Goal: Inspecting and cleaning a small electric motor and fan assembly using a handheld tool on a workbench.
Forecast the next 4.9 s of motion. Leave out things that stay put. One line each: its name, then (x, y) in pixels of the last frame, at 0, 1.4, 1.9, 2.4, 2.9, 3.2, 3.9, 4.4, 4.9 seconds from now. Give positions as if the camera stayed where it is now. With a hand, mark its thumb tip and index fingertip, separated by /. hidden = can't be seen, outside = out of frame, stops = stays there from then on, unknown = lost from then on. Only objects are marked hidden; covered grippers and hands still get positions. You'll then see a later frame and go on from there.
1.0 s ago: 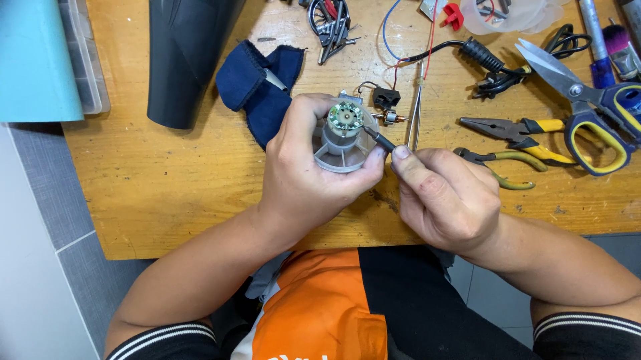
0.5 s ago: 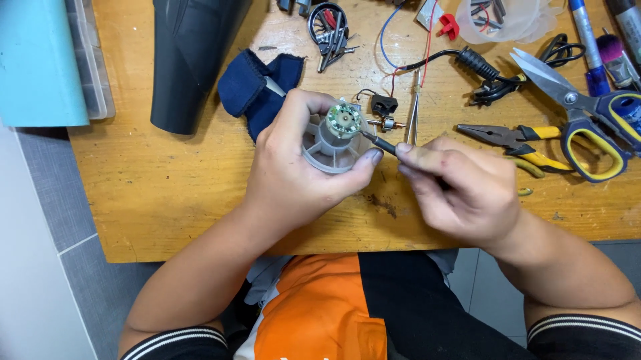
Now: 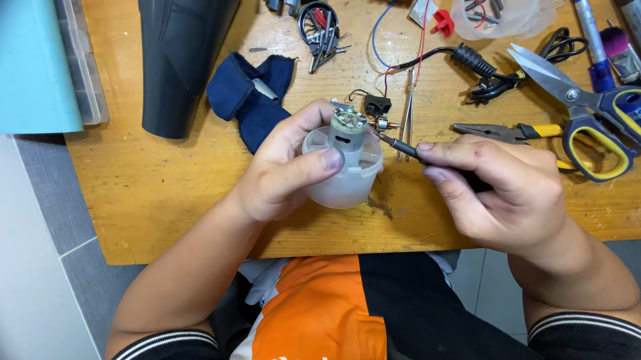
small motor with translucent fan housing: (344, 158) (339, 163) (339, 167) (336, 164) (338, 166) (337, 169) (336, 178) (338, 172) (339, 168)
black-handled metal-tipped tool: (416, 153) (411, 174) (400, 174) (398, 172) (401, 170) (397, 175) (398, 182) (394, 175) (395, 168)
left hand: (337, 161)/(352, 134) (344, 176)/(341, 150) (347, 183)/(337, 152) (342, 178)/(345, 144) (344, 177)/(343, 151) (339, 180)/(346, 149) (334, 195)/(341, 163) (338, 186)/(347, 155) (341, 177)/(348, 150)
right hand: (428, 166)/(427, 152) (430, 189)/(414, 173) (410, 191)/(404, 176) (403, 182)/(401, 169) (408, 181)/(406, 169) (398, 186)/(401, 175) (401, 194)/(401, 182) (395, 187)/(398, 174) (398, 181)/(400, 166)

